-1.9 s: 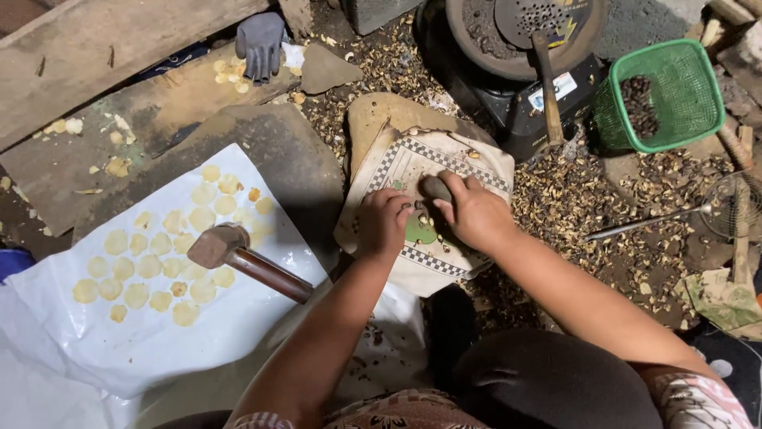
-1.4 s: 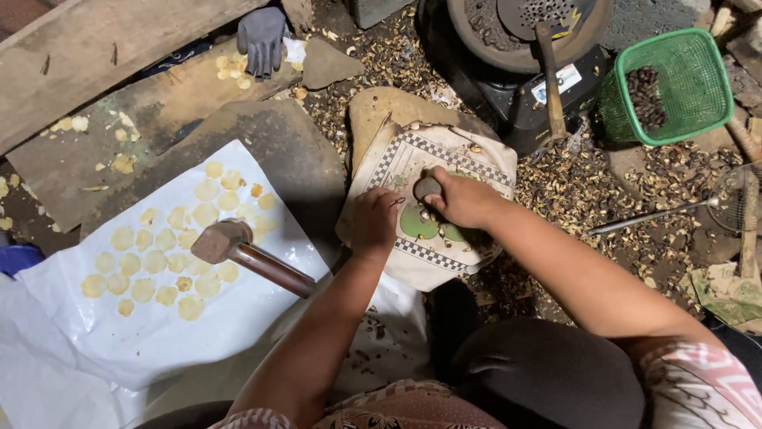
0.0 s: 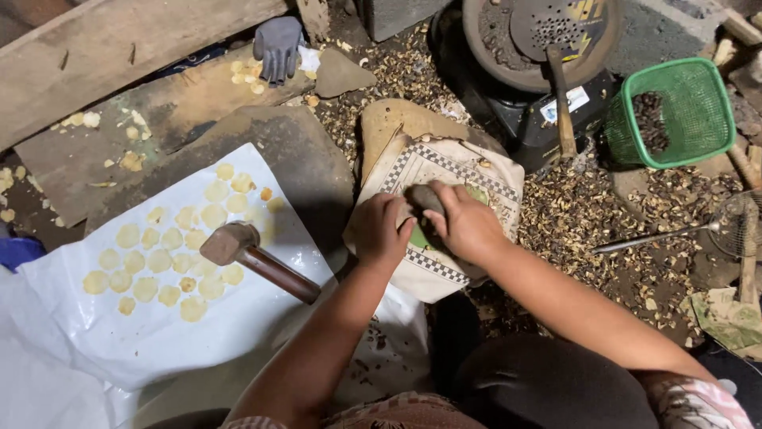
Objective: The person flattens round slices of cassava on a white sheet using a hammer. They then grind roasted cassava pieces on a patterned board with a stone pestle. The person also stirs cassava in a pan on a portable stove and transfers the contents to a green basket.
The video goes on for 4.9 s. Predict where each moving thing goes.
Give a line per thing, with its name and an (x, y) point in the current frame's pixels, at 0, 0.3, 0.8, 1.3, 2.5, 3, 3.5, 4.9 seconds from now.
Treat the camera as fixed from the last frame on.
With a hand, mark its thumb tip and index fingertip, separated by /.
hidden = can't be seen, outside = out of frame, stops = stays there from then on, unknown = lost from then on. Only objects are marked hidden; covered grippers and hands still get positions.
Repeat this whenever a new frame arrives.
grey stone pestle: (425, 198) (429, 194) (426, 209) (423, 202) (426, 202) (397, 198) (406, 194) (454, 178)
left hand: (413, 220)/(407, 203) (396, 221)/(397, 210) (405, 210)/(405, 203) (396, 216)/(400, 205) (390, 211)/(393, 199) (400, 232)/(376, 198) (405, 231)/(387, 200) (422, 238)/(427, 229)
right hand: (430, 217)/(433, 190) (430, 209)/(434, 185) (433, 226)/(431, 204) (428, 220)/(431, 198) (427, 215)/(433, 196) (406, 216)/(406, 189) (408, 207)/(412, 187) (461, 245)/(462, 241)

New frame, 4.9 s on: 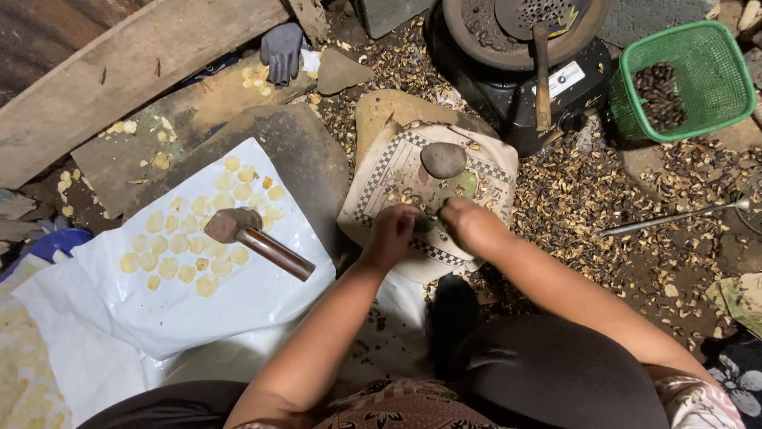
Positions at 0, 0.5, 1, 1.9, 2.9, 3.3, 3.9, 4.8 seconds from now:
left hand: (411, 219)/(415, 210) (413, 211)/(417, 210) (415, 211)/(416, 206) (435, 228)/(432, 222) (376, 204)/(379, 199) (357, 202)/(364, 177) (381, 196)/(384, 197) (398, 215)/(410, 220)
right hand: (447, 224)/(450, 221) (456, 214)/(451, 208) (457, 212)/(446, 209) (439, 218)/(438, 229) (414, 206)/(415, 204) (414, 204)/(411, 202) (404, 195)/(398, 188) (461, 229)/(458, 207)

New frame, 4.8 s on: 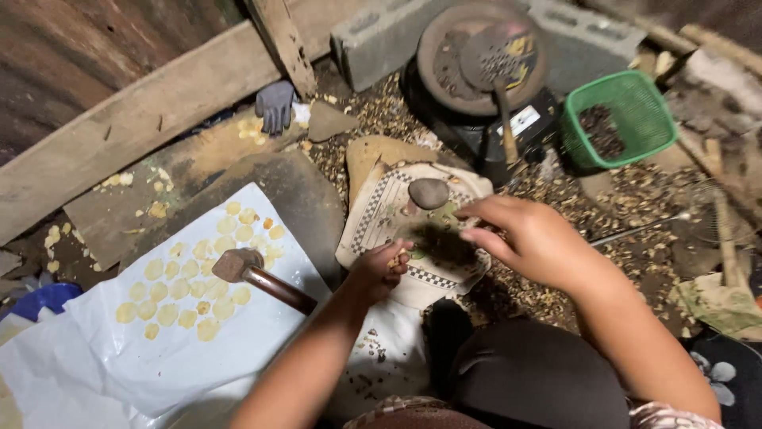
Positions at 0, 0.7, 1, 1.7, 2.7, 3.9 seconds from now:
square-headed hammer: (258, 278) (258, 278) (253, 270) (210, 206) (179, 216) (243, 257)
white plastic sheet with round slices: (190, 305) (190, 305) (190, 305) (196, 332) (183, 335) (172, 323)
handful of peeled roasted pieces: (396, 260) (28, 311) hidden hidden hidden hidden
left hand: (399, 240)/(410, 244) (7, 290)/(38, 284) (162, 272)/(164, 259) (192, 240)/(194, 235) (186, 242)/(166, 225) (185, 266)/(156, 248)
right hand: (466, 237)/(461, 220) (322, 291)/(334, 283) (237, 288)/(257, 267) (187, 220)/(202, 219) (158, 228)/(184, 229) (223, 275)/(252, 259)

